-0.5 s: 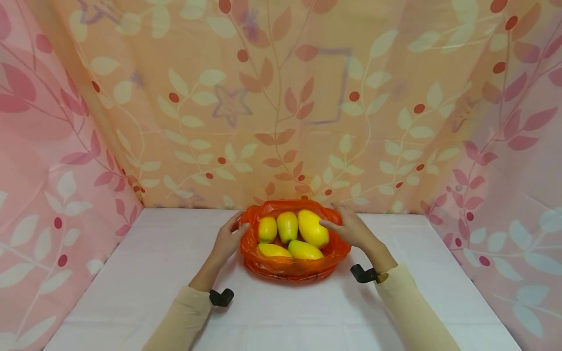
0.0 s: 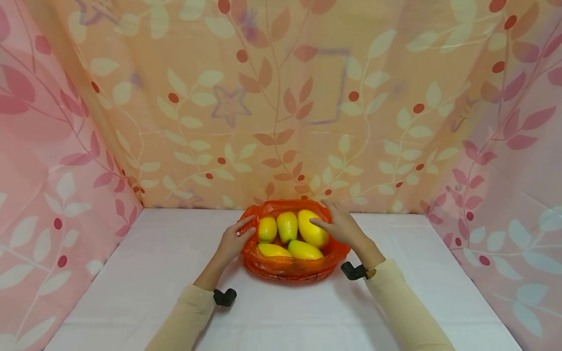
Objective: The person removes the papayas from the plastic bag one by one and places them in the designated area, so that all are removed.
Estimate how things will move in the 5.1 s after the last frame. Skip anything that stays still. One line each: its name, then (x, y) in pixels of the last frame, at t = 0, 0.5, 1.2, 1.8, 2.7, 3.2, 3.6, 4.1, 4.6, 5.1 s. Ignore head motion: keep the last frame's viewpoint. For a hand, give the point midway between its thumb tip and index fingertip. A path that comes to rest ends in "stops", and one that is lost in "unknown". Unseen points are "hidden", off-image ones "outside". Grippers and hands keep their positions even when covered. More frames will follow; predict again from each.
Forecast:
large yellow papaya: (313, 229) (313, 229) (312, 228) (312, 229) (308, 223) (315, 211) (326, 205) (343, 199) (355, 198) (362, 201)
right hand: (315, 212) (306, 218) (304, 224) (304, 225) (303, 219) (311, 207) (323, 199) (342, 193) (353, 193) (360, 196)

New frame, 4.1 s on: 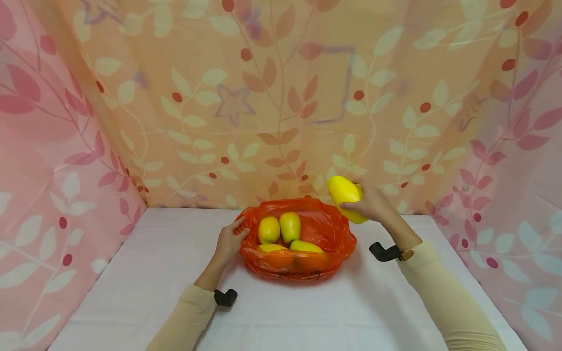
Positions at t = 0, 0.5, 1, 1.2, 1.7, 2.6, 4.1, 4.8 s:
large yellow papaya: (348, 199) (360, 199) (367, 202) (369, 205) (370, 212) (365, 223) stops
right hand: (347, 193) (358, 193) (364, 196) (367, 199) (366, 205) (363, 216) (365, 216) (367, 212)

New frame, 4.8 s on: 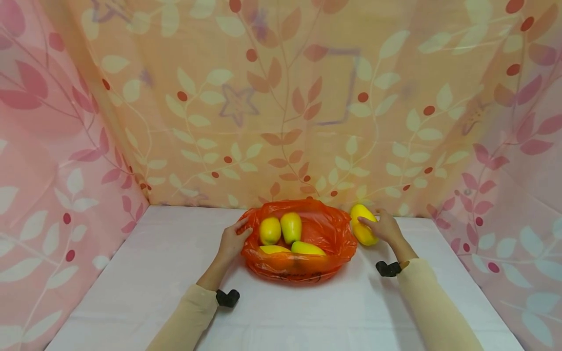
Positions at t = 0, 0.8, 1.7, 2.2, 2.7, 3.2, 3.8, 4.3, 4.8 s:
right hand: (369, 214) (362, 192) (329, 205) (313, 217) (303, 231) (302, 242) (302, 251) stops

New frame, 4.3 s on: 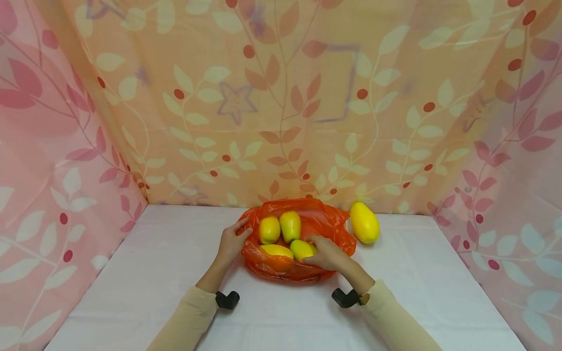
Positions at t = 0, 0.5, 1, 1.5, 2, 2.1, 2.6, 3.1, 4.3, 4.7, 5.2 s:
yellow-green papaya: (306, 252) (306, 250) (306, 243) (307, 237) (310, 232) (311, 232) (315, 229) (320, 224) (343, 209) (356, 205) (369, 202)
right hand: (301, 253) (301, 251) (301, 242) (304, 233) (305, 227) (306, 227) (310, 224) (316, 218) (340, 202) (354, 198) (369, 195)

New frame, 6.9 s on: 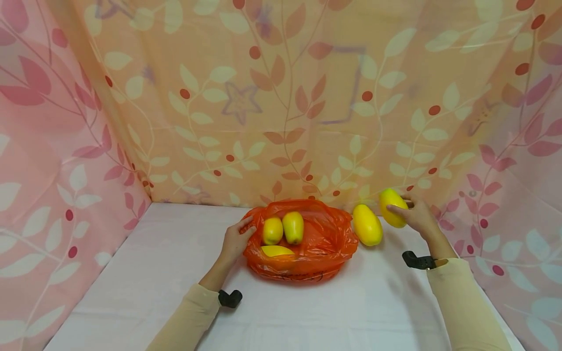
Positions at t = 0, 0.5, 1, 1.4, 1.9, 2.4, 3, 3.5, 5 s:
yellow-green papaya: (394, 208) (395, 212) (395, 219) (394, 225) stops
right hand: (395, 200) (396, 206) (394, 212) (397, 218) (396, 221) (397, 220) (396, 208) (386, 202) (330, 217)

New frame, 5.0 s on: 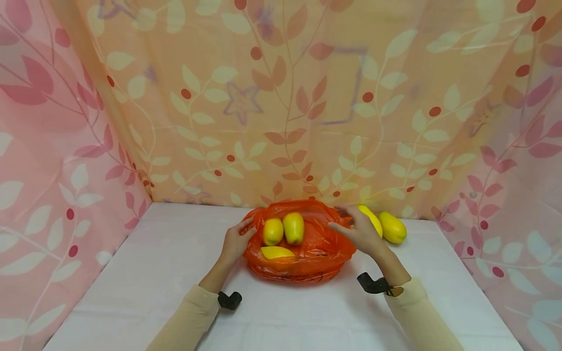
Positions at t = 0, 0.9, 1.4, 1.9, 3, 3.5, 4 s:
yellow papaya: (278, 255) (278, 255) (278, 255) (278, 255) (281, 249) (289, 241) (299, 233)
right hand: (330, 217) (290, 235) (278, 246) (272, 256) (278, 248) (287, 238) (296, 230)

